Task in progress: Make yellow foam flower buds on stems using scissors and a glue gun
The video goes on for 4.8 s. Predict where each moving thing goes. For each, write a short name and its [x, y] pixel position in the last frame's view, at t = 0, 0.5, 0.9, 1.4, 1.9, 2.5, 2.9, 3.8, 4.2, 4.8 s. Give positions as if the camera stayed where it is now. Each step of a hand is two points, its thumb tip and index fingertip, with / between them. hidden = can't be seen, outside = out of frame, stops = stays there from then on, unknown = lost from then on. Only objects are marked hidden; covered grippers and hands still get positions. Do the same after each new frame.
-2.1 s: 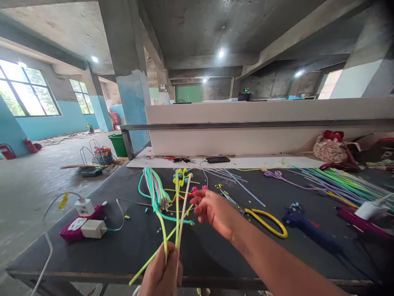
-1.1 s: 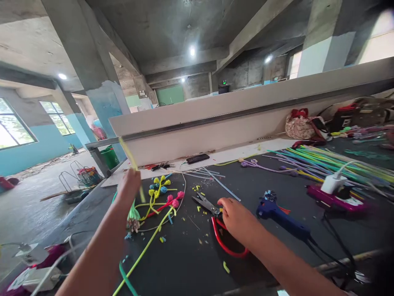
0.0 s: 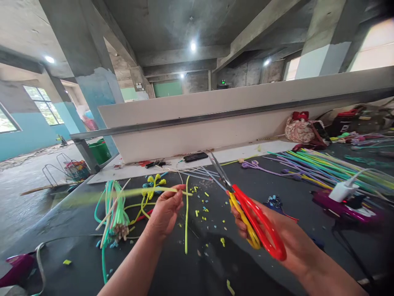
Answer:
red and yellow scissors: [241, 206] [246, 208] [250, 206] [251, 209] [242, 219] [239, 230] [239, 229] [232, 238] [225, 240] [220, 240]
yellow foam stick: [132, 193] [181, 214] [173, 216] [175, 218] [214, 227] [138, 233] [169, 252] [170, 253] [172, 255] [172, 260]
left hand: [183, 191]/[184, 189] [210, 217]/[215, 216] [211, 215]/[215, 215] [214, 223]/[223, 226] [212, 229]/[216, 213] [138, 239]/[135, 248] [199, 211]/[196, 215] [191, 212]/[187, 217] [193, 213]/[192, 218] [194, 214]/[192, 218]
right hand: [253, 211]/[236, 198] [231, 209]/[230, 199] [232, 208]/[236, 186] [234, 207]/[239, 187] [223, 220]/[226, 199] [226, 213]/[219, 214] [227, 224]/[219, 220] [230, 248]/[222, 224] [225, 253]/[217, 226] [221, 248]/[215, 228]

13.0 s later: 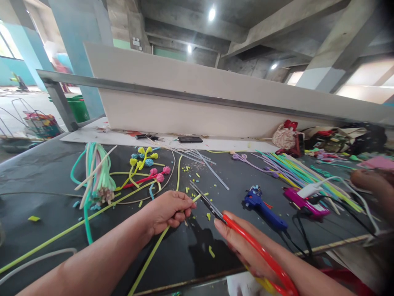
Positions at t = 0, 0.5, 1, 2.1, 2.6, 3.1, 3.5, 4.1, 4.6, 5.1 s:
red and yellow scissors: hidden [232, 228] [222, 232] [230, 227] [227, 229] [224, 231] [223, 231] [219, 235] stops
left hand: [196, 203]/[195, 208] [193, 194]/[192, 200] [196, 196]/[193, 203] [196, 198]/[196, 203] stops

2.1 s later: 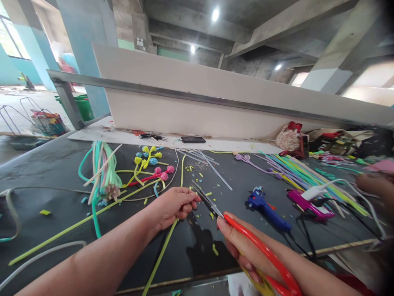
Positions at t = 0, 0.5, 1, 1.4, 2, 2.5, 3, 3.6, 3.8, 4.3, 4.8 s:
red and yellow scissors: [234, 225] [231, 227] [228, 230] [227, 230] [223, 233] [221, 231] [221, 232] [224, 231] stops
right hand: [216, 215]/[225, 237] [213, 219]/[223, 234] [213, 222]/[223, 234] [211, 224]/[217, 231] [214, 232]/[216, 231] stops

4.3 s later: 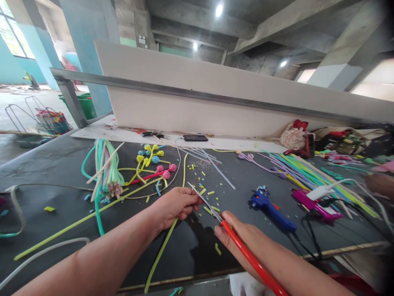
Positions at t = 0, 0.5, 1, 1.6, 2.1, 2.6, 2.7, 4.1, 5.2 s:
yellow foam stick: [171, 230] [171, 230] [174, 228] [176, 222] [175, 221] [177, 220] stops

